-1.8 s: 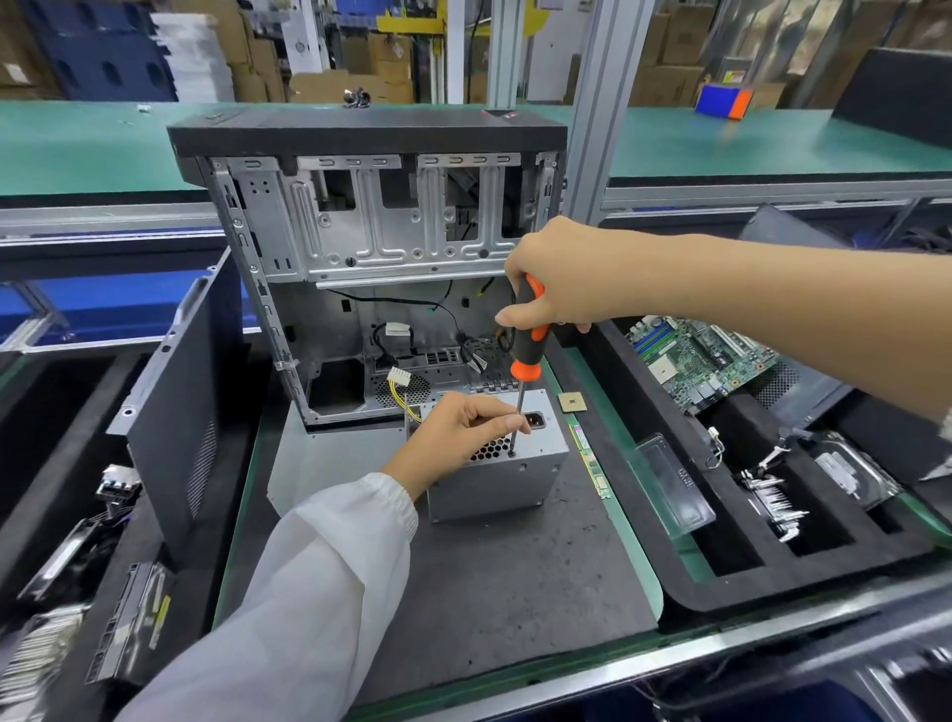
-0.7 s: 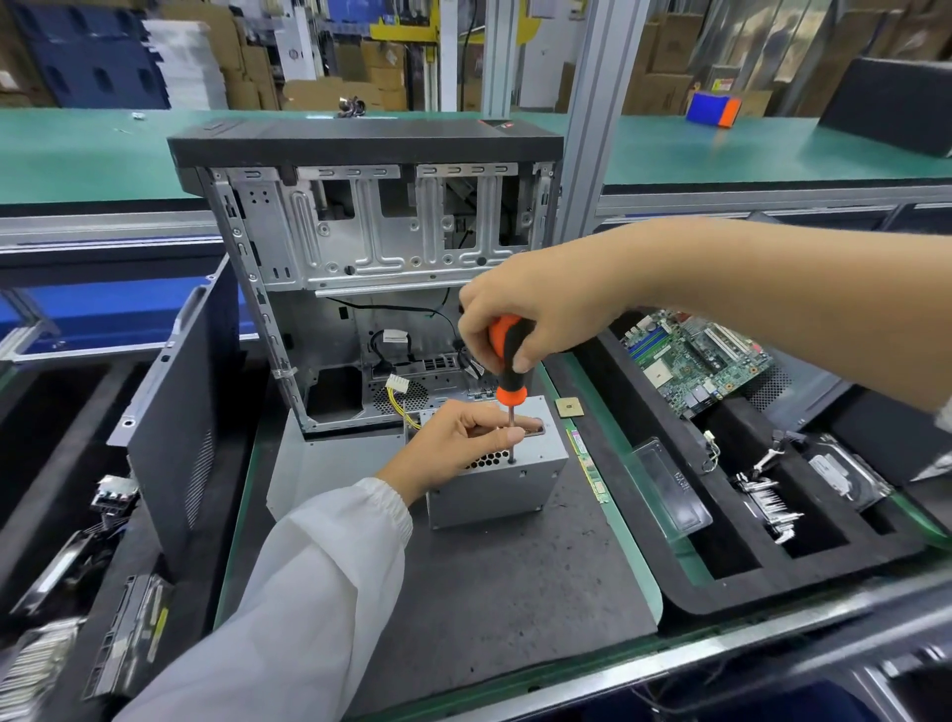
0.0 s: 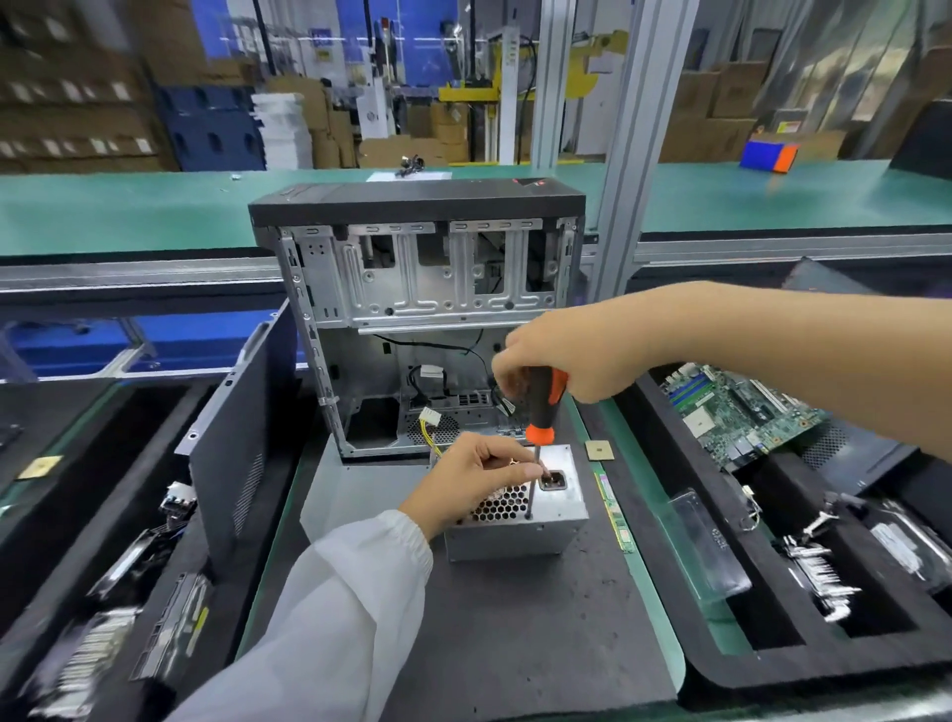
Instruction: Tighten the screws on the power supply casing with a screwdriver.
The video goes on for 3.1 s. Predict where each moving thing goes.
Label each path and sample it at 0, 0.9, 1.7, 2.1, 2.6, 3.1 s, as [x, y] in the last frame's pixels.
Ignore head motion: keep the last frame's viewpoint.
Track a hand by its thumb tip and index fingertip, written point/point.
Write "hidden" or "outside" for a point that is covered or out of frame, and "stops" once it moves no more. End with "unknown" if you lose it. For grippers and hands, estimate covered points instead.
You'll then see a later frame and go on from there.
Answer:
orange and black screwdriver: [541, 421] [524, 406] [539, 422] [546, 428] [530, 424] [539, 422]
left hand: [542, 466]/[547, 468] [527, 456]/[524, 457] [544, 466]/[552, 458] [544, 459]/[558, 452] [545, 459]/[536, 457] [540, 448]/[551, 443]
right hand: [556, 389]/[511, 397] [489, 345]/[538, 345] [538, 404]/[521, 392] [523, 404]/[540, 390] [508, 406]/[525, 384] [489, 382]/[561, 366]

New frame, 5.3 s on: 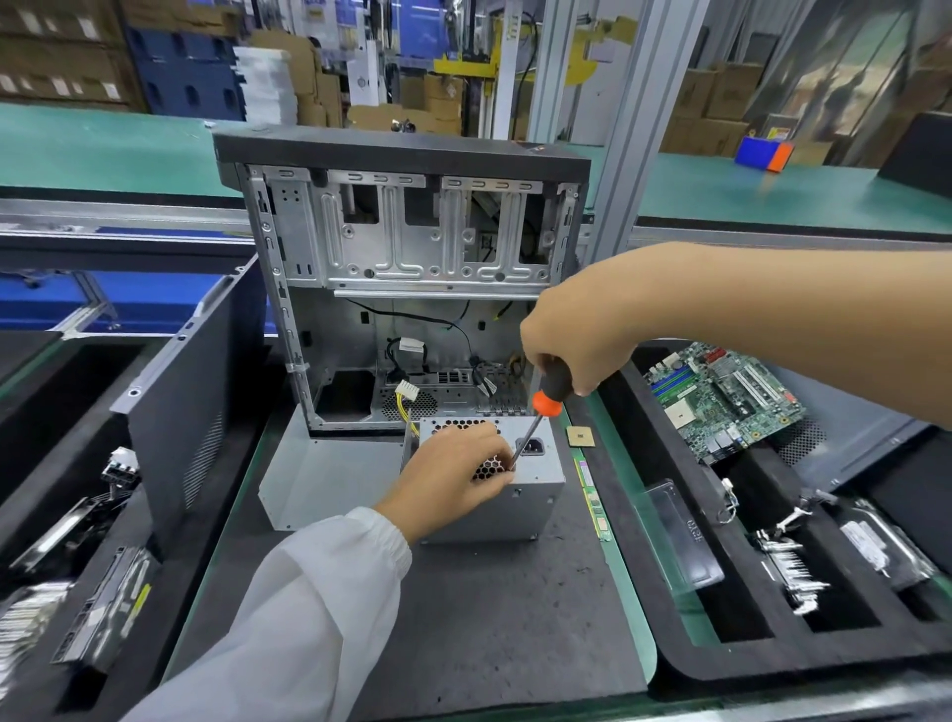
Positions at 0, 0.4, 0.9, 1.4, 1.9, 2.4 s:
orange and black screwdriver: [549, 399] [526, 369] [492, 391] [485, 406] [478, 408] [459, 407]
left hand: [515, 469]/[507, 466] [457, 421]/[442, 433] [402, 458]/[404, 473] [434, 456]/[420, 483] [433, 458]/[423, 485] [433, 455]/[415, 487]
right hand: [578, 381]/[575, 368] [559, 369]/[554, 359] [505, 399]/[499, 377] [500, 408]/[493, 390] [483, 406]/[485, 392] [448, 388]/[485, 390]

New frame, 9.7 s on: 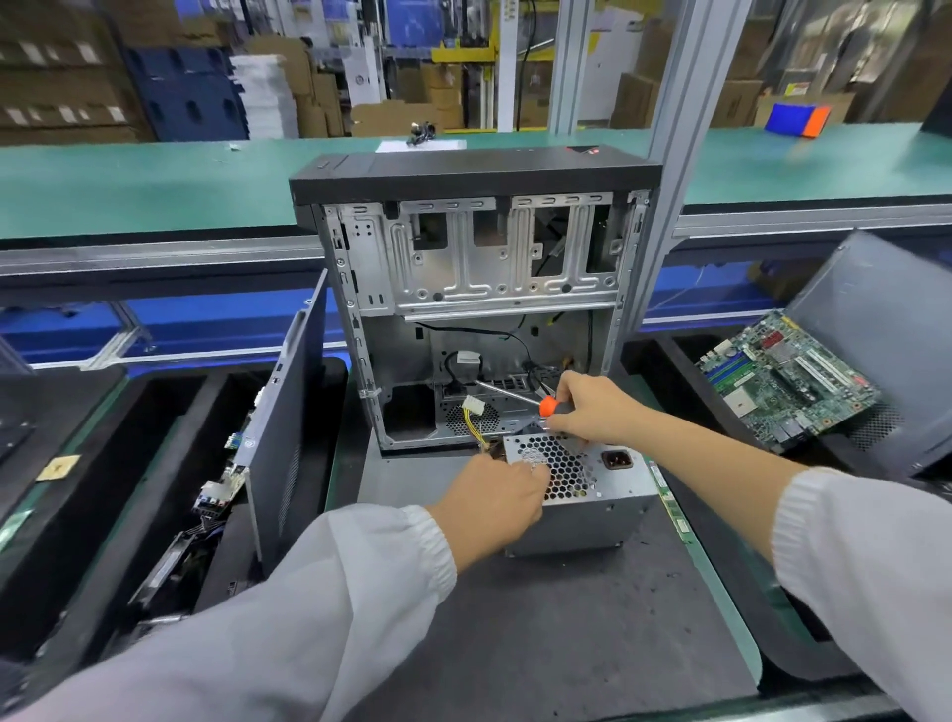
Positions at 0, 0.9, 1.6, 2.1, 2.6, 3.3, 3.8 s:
orange and black screwdriver: [553, 406] [547, 399] [614, 426] [595, 433] [586, 427] [572, 422] [570, 416]
left hand: [532, 483]/[524, 487] [527, 473]/[520, 505] [525, 468]/[509, 495] [524, 465]/[501, 492] [524, 465]/[512, 484] stops
right hand: [546, 420]/[560, 406] [534, 402]/[549, 414] [614, 432]/[637, 438] [599, 438]/[627, 444] [589, 438]/[593, 438] [580, 417]/[568, 412] [584, 401]/[557, 386]

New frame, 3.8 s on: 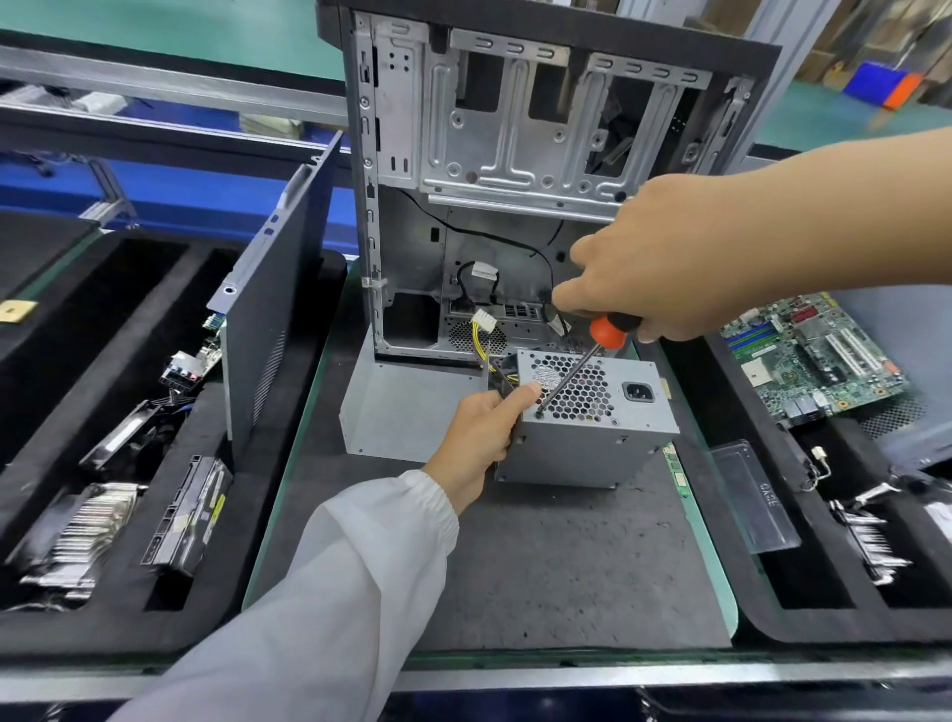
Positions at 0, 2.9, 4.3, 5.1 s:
orange and black screwdriver: [613, 327] [617, 337] [650, 334] [609, 328]
left hand: [538, 384]/[521, 409] [540, 381]/[512, 413] [565, 402]/[538, 400] [405, 443]/[417, 453]
right hand: [634, 311]/[605, 291] [641, 313]/[645, 317] [669, 315]/[643, 277] [603, 328]/[618, 280]

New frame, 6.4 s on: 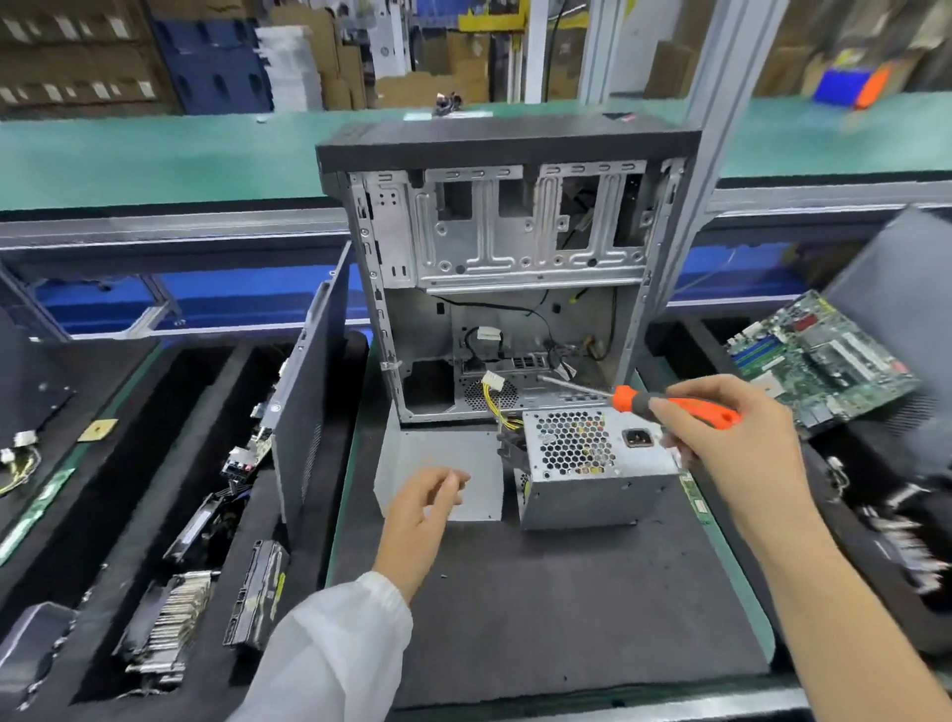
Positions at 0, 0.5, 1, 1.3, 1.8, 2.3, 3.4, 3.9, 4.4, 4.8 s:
orange and black screwdriver: [640, 402] [741, 365] [700, 351] [697, 351] [696, 350] [689, 351] [637, 338] [659, 332] [661, 336] [654, 344]
gray metal power supply: [597, 466] [602, 461] [603, 453] [603, 454] [602, 453] [603, 452] [622, 446] stops
left hand: [452, 480]/[473, 484] [650, 478]/[605, 403] [642, 476]/[610, 401] [641, 477]/[609, 403] [640, 477]/[608, 403] [640, 476]/[610, 403] [654, 375]/[641, 353] [664, 366]/[673, 333] [668, 369]/[679, 332] [651, 367]/[664, 346]
right hand: [649, 405]/[664, 397] [757, 332]/[792, 335] [689, 326]/[726, 304] [681, 326]/[720, 303] [682, 328]/[722, 302] [668, 331]/[710, 306] [619, 299]/[682, 283] [654, 312]/[670, 304] [643, 329]/[642, 298] [656, 345]/[634, 320]

